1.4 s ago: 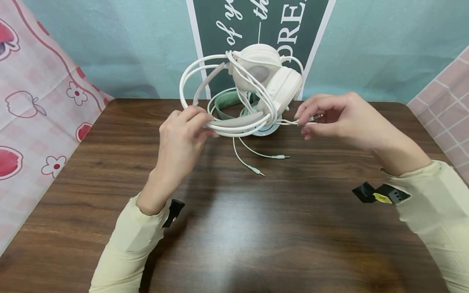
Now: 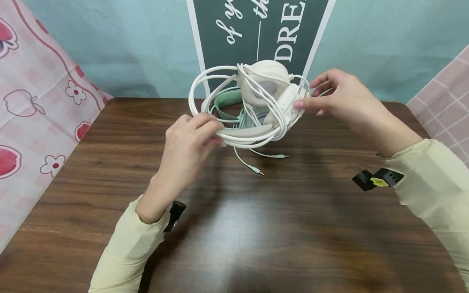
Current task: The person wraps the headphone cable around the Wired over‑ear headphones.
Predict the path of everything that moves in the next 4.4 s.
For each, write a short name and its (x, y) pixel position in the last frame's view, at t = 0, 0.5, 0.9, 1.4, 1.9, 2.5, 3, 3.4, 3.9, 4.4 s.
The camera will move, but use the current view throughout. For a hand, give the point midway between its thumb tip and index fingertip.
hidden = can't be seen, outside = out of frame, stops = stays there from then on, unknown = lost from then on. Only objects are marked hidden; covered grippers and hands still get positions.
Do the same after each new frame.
white wired over-ear headphones: (254, 103) (264, 108) (300, 111) (321, 132) (325, 143) (327, 145) (330, 145) (333, 143) (336, 132) (334, 129)
left hand: (229, 137) (239, 139) (266, 139) (284, 150) (291, 159) (293, 160) (294, 159) (299, 152) (296, 143) (274, 160)
right hand: (309, 96) (321, 95) (356, 108) (378, 127) (380, 142) (372, 151) (371, 150) (375, 144) (377, 129) (372, 124)

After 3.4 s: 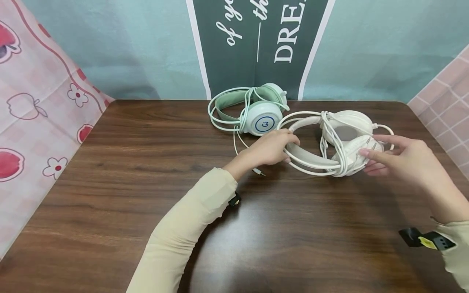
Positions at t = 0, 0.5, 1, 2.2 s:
white wired over-ear headphones: (334, 143) (337, 132) (334, 129) hidden
left hand: (300, 153) (297, 143) (275, 160) unknown
right hand: (376, 144) (378, 129) (373, 124) unknown

